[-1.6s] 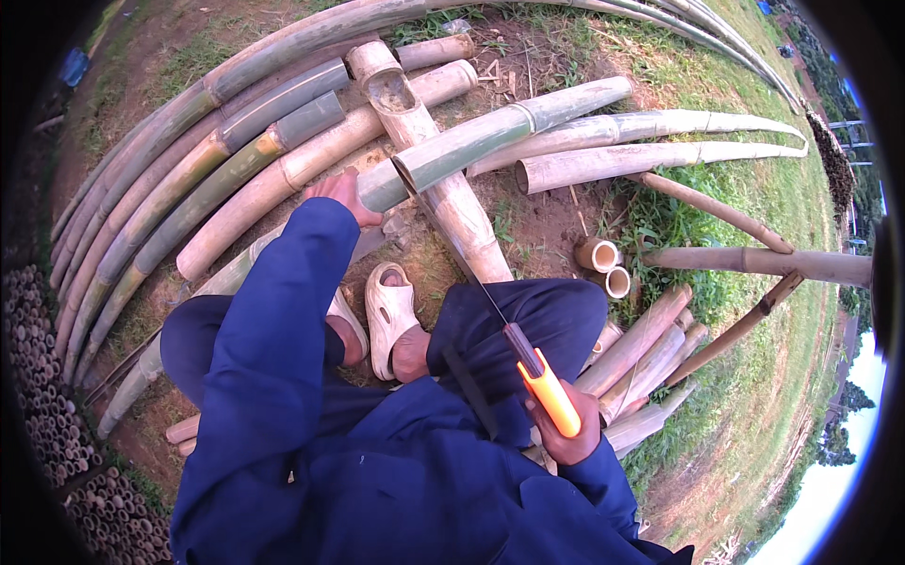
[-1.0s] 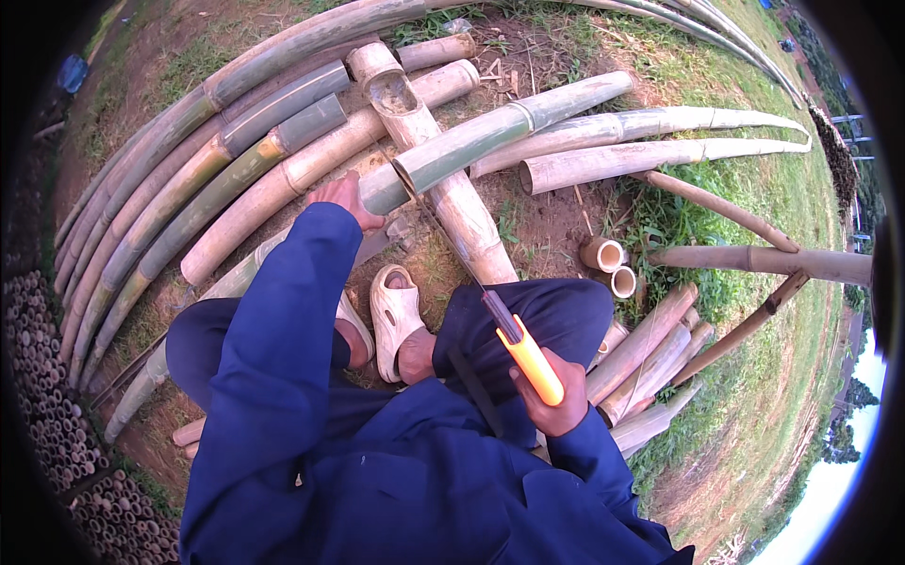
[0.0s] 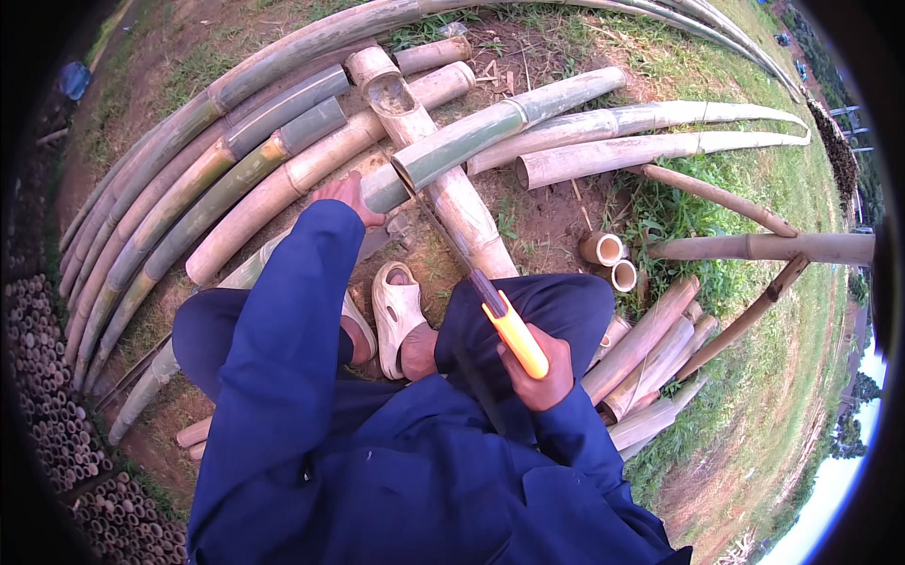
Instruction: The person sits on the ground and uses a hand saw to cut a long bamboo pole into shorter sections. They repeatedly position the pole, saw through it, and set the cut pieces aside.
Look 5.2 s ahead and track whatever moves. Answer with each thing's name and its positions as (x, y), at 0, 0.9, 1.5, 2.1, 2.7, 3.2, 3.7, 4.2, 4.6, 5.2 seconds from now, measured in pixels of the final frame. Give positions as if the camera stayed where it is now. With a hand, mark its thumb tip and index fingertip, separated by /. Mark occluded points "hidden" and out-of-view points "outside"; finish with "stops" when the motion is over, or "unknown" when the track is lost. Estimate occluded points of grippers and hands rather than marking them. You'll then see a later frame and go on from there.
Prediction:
hand saw with orange handle: (470, 268) (549, 247) (654, 302) (620, 299) (613, 299) stops
long green bamboo pole: (247, 271) (235, 266) (226, 277) (177, 349) stops
thin tan bamboo stick: (373, 243) (373, 243) (373, 243) (373, 243) (373, 243) (373, 243) (373, 243) (373, 243) (254, 252) (107, 216)
left hand: (377, 220)/(352, 186) (366, 205)/(343, 177) (340, 174)/(328, 161) (427, 179)/(393, 135) (256, 157)/(240, 143) (282, 322)/(270, 319) (292, 263)/(280, 259) (275, 278)/(264, 275) (267, 302)/(257, 300) (188, 209)/(157, 209)
right hand: (499, 345)/(502, 337) (612, 406)/(613, 388) (635, 387)/(647, 377) (570, 363)/(582, 351) (622, 343)/(627, 336) (500, 318)/(521, 285) (441, 352)/(441, 334) (411, 366)/(402, 343) (396, 377)/(390, 348) (412, 314)/(406, 295)

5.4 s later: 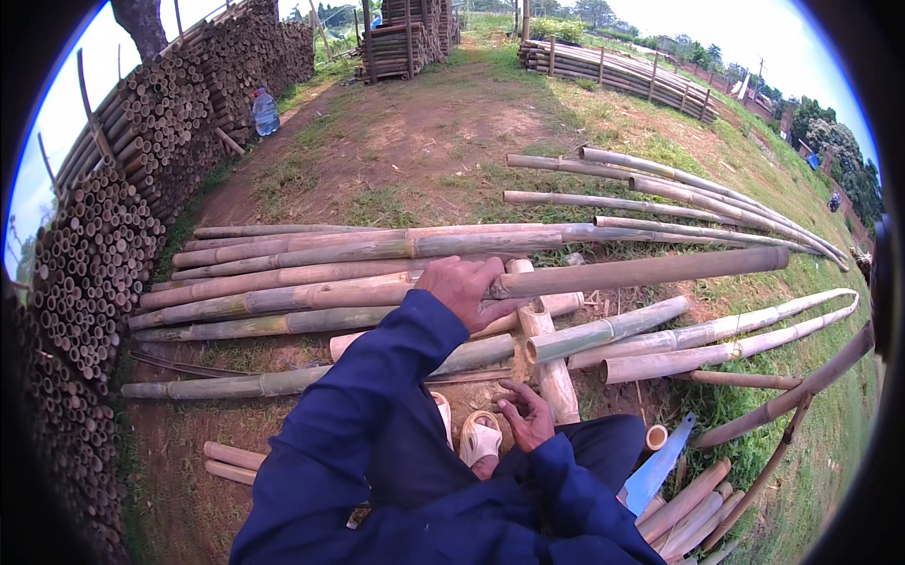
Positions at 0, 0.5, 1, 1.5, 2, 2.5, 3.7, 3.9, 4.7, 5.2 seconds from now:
thin tan bamboo stick: (544, 281) (637, 372) (631, 361) (604, 385) (596, 404) (635, 351) (629, 320) (636, 318) (647, 320) (692, 353)
left hand: (519, 307)/(494, 278) (653, 390)/(635, 364) (654, 370)/(635, 351) (531, 405)/(515, 380) (547, 455)/(536, 432) (533, 416)/(531, 397) (541, 346)/(539, 325) (538, 349)/(540, 325) (528, 350)/(538, 326) (571, 416)/(574, 391)
right hand: (502, 405)/(505, 383) (521, 389)/(537, 368) (517, 391)/(541, 374) (592, 389)/(610, 380) (587, 413)/(593, 405) (589, 432)/(612, 417) (602, 446)/(625, 429) (602, 447)/(626, 430) (600, 444)/(622, 429) (612, 394)/(621, 394)

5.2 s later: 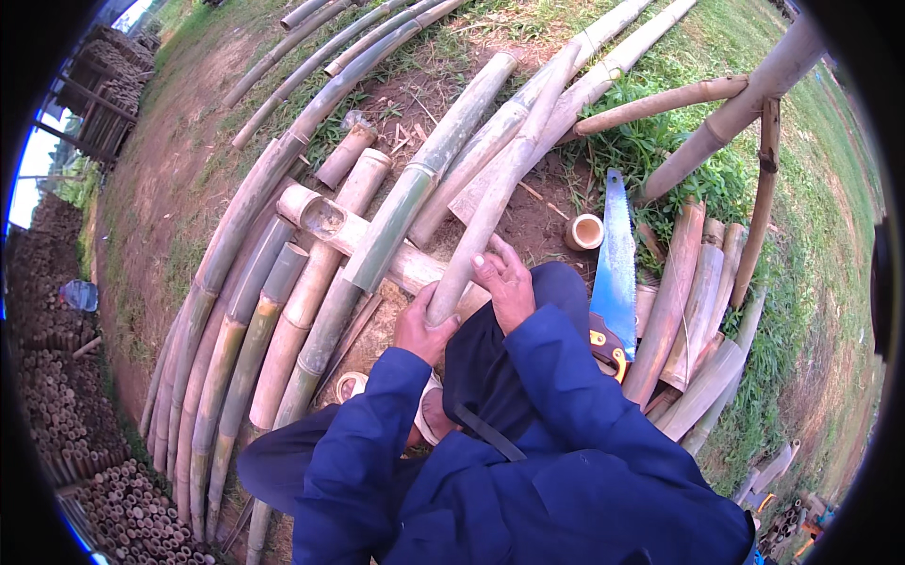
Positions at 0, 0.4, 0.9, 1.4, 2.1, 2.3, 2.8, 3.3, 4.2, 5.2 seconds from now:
thick green bamboo section: (421, 172) (421, 167) (431, 161) (398, 201) (368, 234) (368, 235) (389, 223) (328, 183) (319, 358) (320, 363)
thin tan bamboo stick: (502, 188) (566, 167) (618, 243) (570, 209) (444, 192) (448, 189) (416, 170) (416, 170) (416, 170) (432, 172)
left hand: (452, 317)/(434, 283) (424, 252)/(383, 220) (394, 265)/(359, 248) (397, 331)/(368, 317) (415, 310)/(416, 309) (412, 305)/(421, 306) (455, 298)/(449, 295) (421, 267)/(406, 263) (323, 348)/(344, 343) (314, 347)/(308, 342)
right hand: (473, 261)/(489, 240) (557, 240)/(572, 192) (601, 325)/(619, 282) (562, 315)/(576, 267) (449, 228)/(459, 195) (461, 227)/(470, 179) (395, 271)/(412, 261) (386, 253)/(387, 202) (379, 300)/(334, 291) (494, 244)/(511, 220)

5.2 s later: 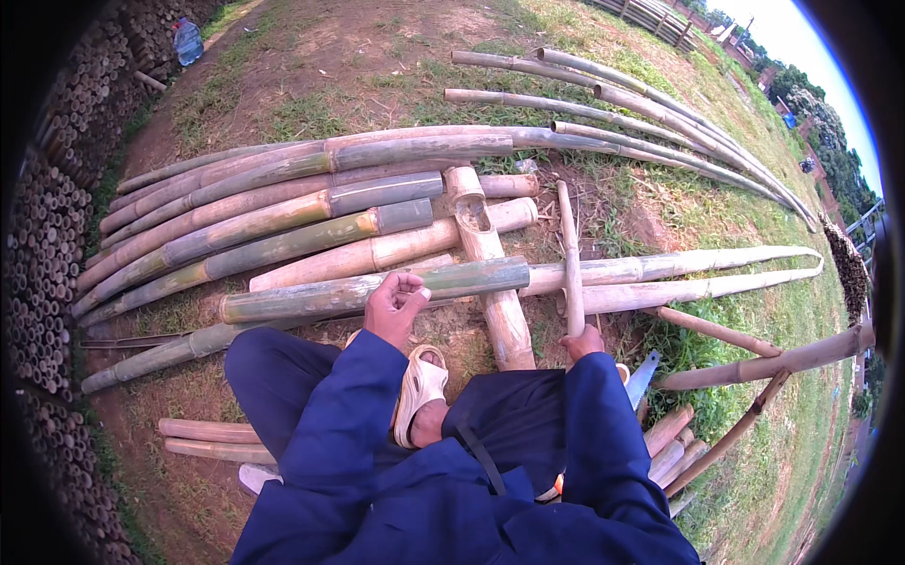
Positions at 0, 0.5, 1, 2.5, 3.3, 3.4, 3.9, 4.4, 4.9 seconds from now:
hand saw with orange handle: (636, 384) (636, 384) (636, 384) (636, 384) (636, 384) (636, 384) (636, 384) (636, 384) (612, 420)
thick green bamboo section: (375, 292) (375, 292) (375, 292) (375, 292) (375, 292) (375, 292) (375, 292) (427, 296) (431, 289)
thin tan bamboo stick: (573, 261) (503, 207) (524, 98) (332, 298) (335, 299) (330, 297) (393, 284) stops
left hand: (422, 292)/(415, 283) (313, 299)/(302, 281) (401, 235)/(386, 200) (210, 303)/(227, 309) (219, 311)/(215, 307) (200, 319)/(193, 313) (351, 254)/(353, 221) (437, 308)/(431, 258) (443, 302)/(439, 258)
right hand: (562, 338)/(580, 332) (544, 347)/(557, 324) (435, 305)/(470, 242) (448, 308)/(442, 283) (443, 298)/(434, 274) (427, 297)/(420, 274) (429, 297)/(426, 269) (582, 340)/(596, 316) (540, 481)/(554, 467)

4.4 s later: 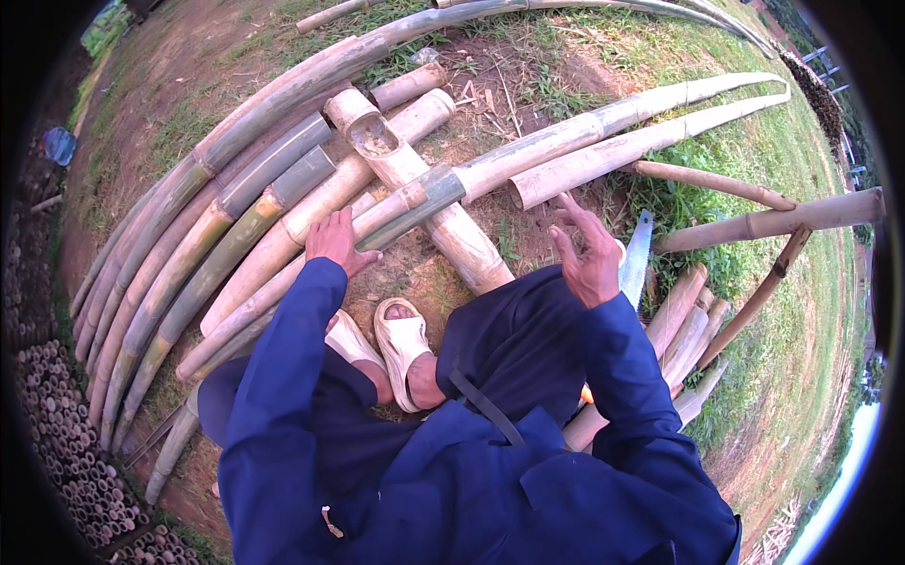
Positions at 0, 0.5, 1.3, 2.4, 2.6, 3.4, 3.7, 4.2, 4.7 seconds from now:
hand saw with orange handle: (632, 275) (617, 306) (664, 265) (482, 275) (445, 212) (484, 279) (455, 237) (456, 239) (451, 229)
thick green bamboo section: (365, 246) (365, 236) (361, 239) (309, 296) (301, 296) (302, 297) (297, 296) stops
left hand: (376, 257)/(346, 207) (379, 248)/(355, 202) (382, 245)/(357, 206) (396, 237)/(358, 212) stops
right hand: (552, 238)/(559, 204) (565, 390)/(574, 371) (651, 401)/(655, 389) (504, 340)/(508, 328) (481, 294)/(484, 285) (518, 358)/(515, 337) (493, 321)/(492, 305) (501, 330)/(500, 318) (495, 322)/(493, 308)

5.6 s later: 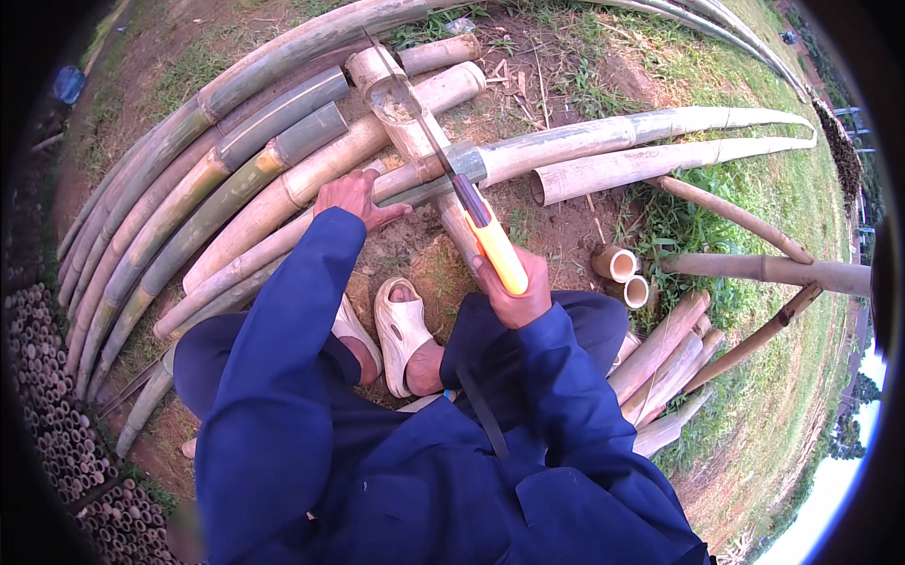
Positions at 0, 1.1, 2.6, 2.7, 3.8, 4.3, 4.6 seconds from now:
hand saw with orange handle: (447, 167) (457, 195) (464, 196) (457, 173) (445, 200) (476, 251) (448, 187)
thick green bamboo section: (283, 266) (309, 235) (308, 234) (307, 228) (285, 240) (295, 236) (297, 233)
thin tan bamboo stick: (290, 236) (237, 207) stops
right hand: (482, 270)/(484, 265) (483, 290)/(485, 280) (500, 299)/(501, 287) (488, 276)/(491, 267) (454, 278)/(463, 252) (501, 342)/(506, 317) (472, 275)/(477, 268)

